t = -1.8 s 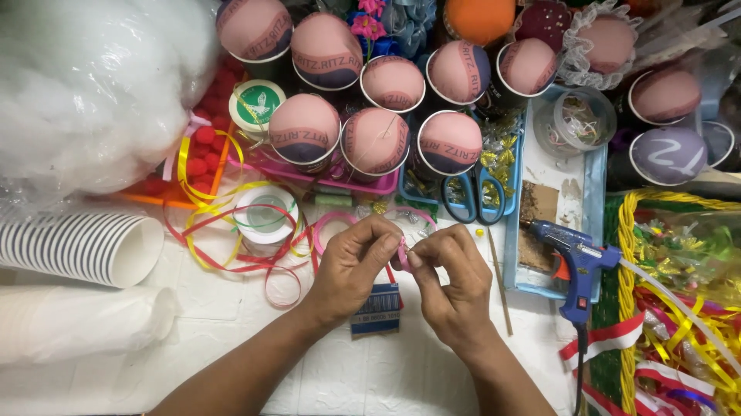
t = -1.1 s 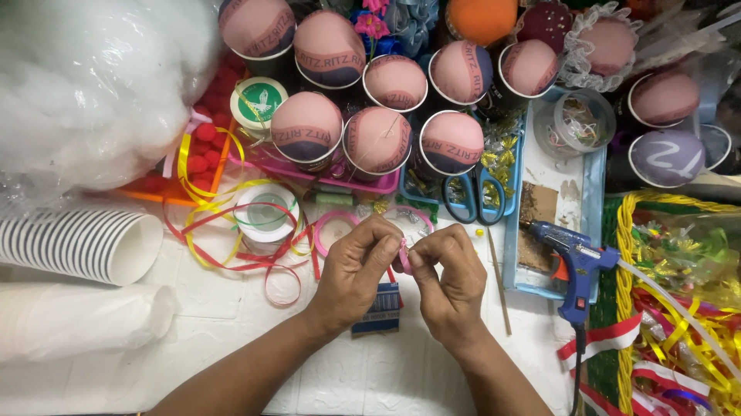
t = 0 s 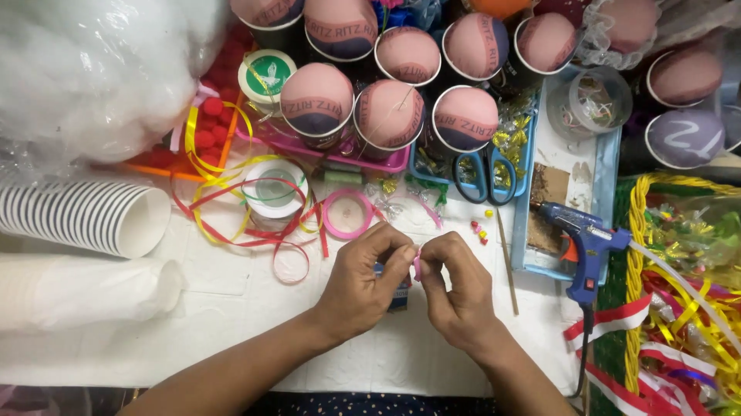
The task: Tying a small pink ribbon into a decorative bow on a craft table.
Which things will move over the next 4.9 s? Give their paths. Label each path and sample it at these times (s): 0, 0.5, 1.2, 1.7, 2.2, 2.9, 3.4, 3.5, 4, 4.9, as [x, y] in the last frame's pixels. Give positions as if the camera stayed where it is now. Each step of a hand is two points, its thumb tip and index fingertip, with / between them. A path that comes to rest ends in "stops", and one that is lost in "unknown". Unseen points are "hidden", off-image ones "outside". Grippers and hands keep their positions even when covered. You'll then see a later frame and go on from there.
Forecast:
small pink ribbon: [417, 266] [392, 289] [403, 275] [400, 278] [400, 276] [400, 275] [401, 276] [401, 276] [403, 279] [403, 285]
left hand: [411, 250]/[412, 266] [389, 274]/[392, 282] [396, 253]/[399, 264] [392, 261]/[403, 273] [392, 259]/[404, 273] [392, 256]/[404, 271] [393, 256]/[404, 273] [393, 257]/[404, 273] [394, 260]/[405, 275] [395, 272]/[400, 287]
right hand: [423, 260]/[421, 266] [402, 281]/[394, 283] [412, 265]/[408, 263] [410, 272]/[407, 273] [412, 270]/[403, 274] [415, 267]/[403, 269] [416, 266]/[401, 269] [416, 267]/[401, 269] [415, 269]/[403, 273] [410, 278]/[409, 283]

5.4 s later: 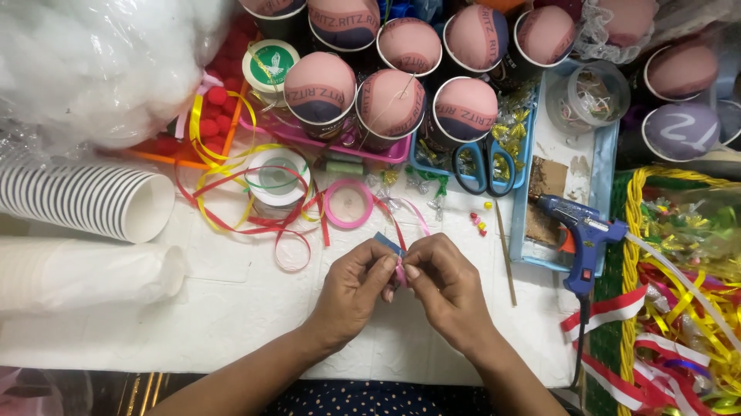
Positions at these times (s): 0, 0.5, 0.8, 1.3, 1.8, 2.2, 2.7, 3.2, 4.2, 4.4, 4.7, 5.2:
small pink ribbon: [399, 272] [381, 269] [381, 271] [385, 265] [384, 264] [383, 268] [386, 269] [382, 266] [393, 262] [391, 260] [398, 259] [406, 187]
left hand: [393, 261]/[397, 273] [377, 254]/[384, 266] [378, 253]/[382, 265] [378, 252]/[382, 265] [378, 252]/[380, 264] [379, 256]/[380, 265] [379, 255]/[380, 264] [378, 252]/[382, 261] [388, 250]/[390, 254] [385, 248]/[390, 253] [400, 253]/[401, 263] [392, 164]/[406, 171]
right hand: [408, 266]/[405, 273] [393, 262]/[382, 265] [392, 261]/[381, 263] [390, 259]/[384, 261] [391, 259]/[384, 261] [391, 260]/[385, 262] [403, 259]/[398, 238] [421, 246]/[417, 230] [414, 243]/[407, 232] [416, 243]/[406, 232] [417, 241]/[407, 231] [456, 205]/[428, 200]

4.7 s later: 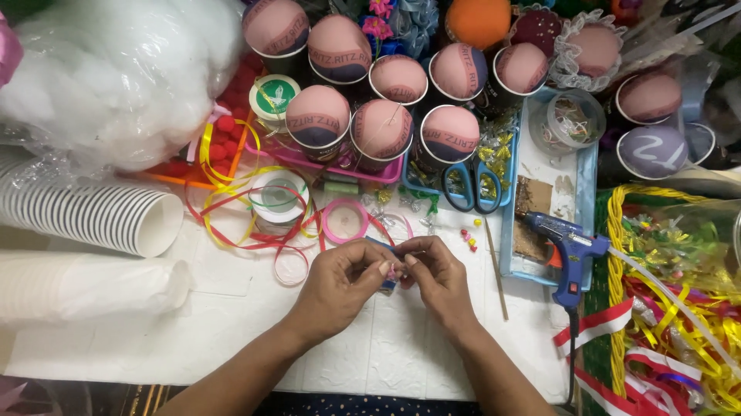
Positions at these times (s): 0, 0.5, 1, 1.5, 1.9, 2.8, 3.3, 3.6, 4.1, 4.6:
small pink ribbon: [391, 273] [394, 203] [157, 95] [269, 96] [293, 88] [423, 175] [427, 179] [427, 183] [403, 197] [389, 202]
sewing needle with thread: hidden [379, 178] [96, 59] [241, 72] [270, 65] [420, 157] [425, 161] [425, 164] [402, 180] [389, 192]
pink ribbon spool: [344, 221] [344, 221] [335, 217] [312, 233] [323, 223] hidden hidden hidden [310, 213] [310, 213]
left hand: [391, 265]/[393, 275] [377, 180]/[390, 187] [98, 69]/[115, 80] [238, 73]/[252, 90] [264, 64]/[277, 86] [417, 156]/[426, 172] [423, 162]/[429, 183] [422, 165]/[429, 183] [397, 181]/[413, 186] [389, 194]/[394, 204]
right hand: [410, 256]/[401, 247] [443, 220]/[419, 216] [407, 213]/[409, 214] [432, 231]/[427, 224] [385, 222]/[371, 194] unknown

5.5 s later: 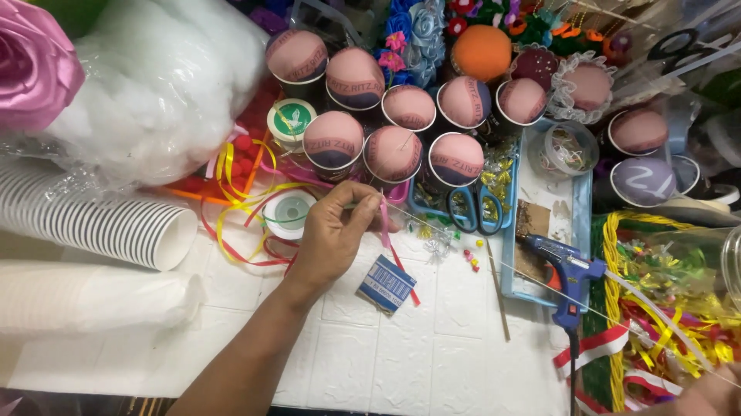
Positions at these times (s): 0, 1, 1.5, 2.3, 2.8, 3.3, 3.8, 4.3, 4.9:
small pink ribbon: [384, 222] [384, 223] [392, 237] [394, 235] [396, 236] [396, 237] [396, 242] [399, 239] [395, 232]
left hand: [378, 198]/[385, 206] [376, 200]/[388, 213] [389, 215]/[400, 228] [392, 213]/[400, 226] [393, 213]/[401, 226] [395, 216]/[403, 227] [399, 221]/[405, 231] [400, 218]/[405, 226] [393, 214]/[401, 221]

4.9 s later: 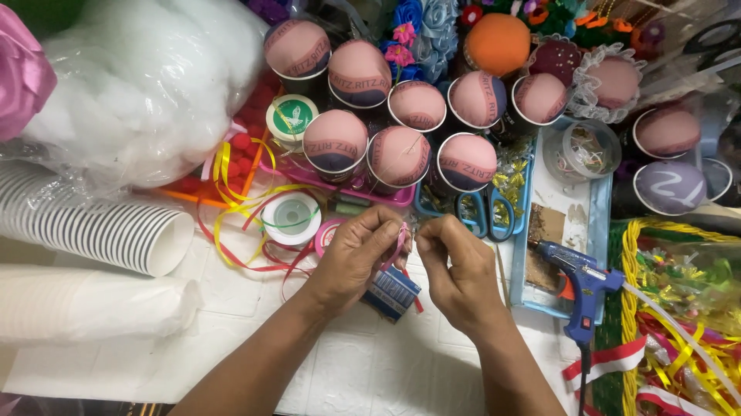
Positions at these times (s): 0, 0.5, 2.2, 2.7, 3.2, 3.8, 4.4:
small pink ribbon: [401, 240] [407, 243] [405, 249] [406, 249] stops
sewing needle with thread: [412, 229] [412, 232] hidden hidden hidden [421, 263] [425, 261]
left hand: [399, 222]/[406, 229] [404, 229]/[410, 237] [402, 230]/[408, 247] [402, 227]/[411, 239] [405, 230]/[412, 242] [406, 238]/[410, 253] [407, 236]/[410, 252]

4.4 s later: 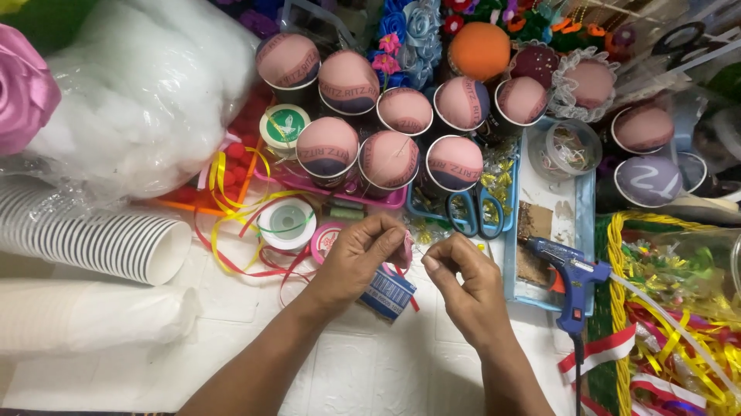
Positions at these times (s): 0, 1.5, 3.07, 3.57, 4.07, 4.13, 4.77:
sewing needle with thread: [420, 257] [419, 250] [522, 245] hidden hidden hidden [413, 254]
left hand: [402, 233]/[405, 248] [409, 238]/[411, 253] [405, 238]/[409, 249] [394, 231]/[399, 243] [395, 231]/[401, 244] [396, 231]/[403, 243] [404, 243]/[405, 262]
right hand: [428, 260]/[430, 268] [429, 256]/[429, 265] [542, 252]/[540, 254] unknown

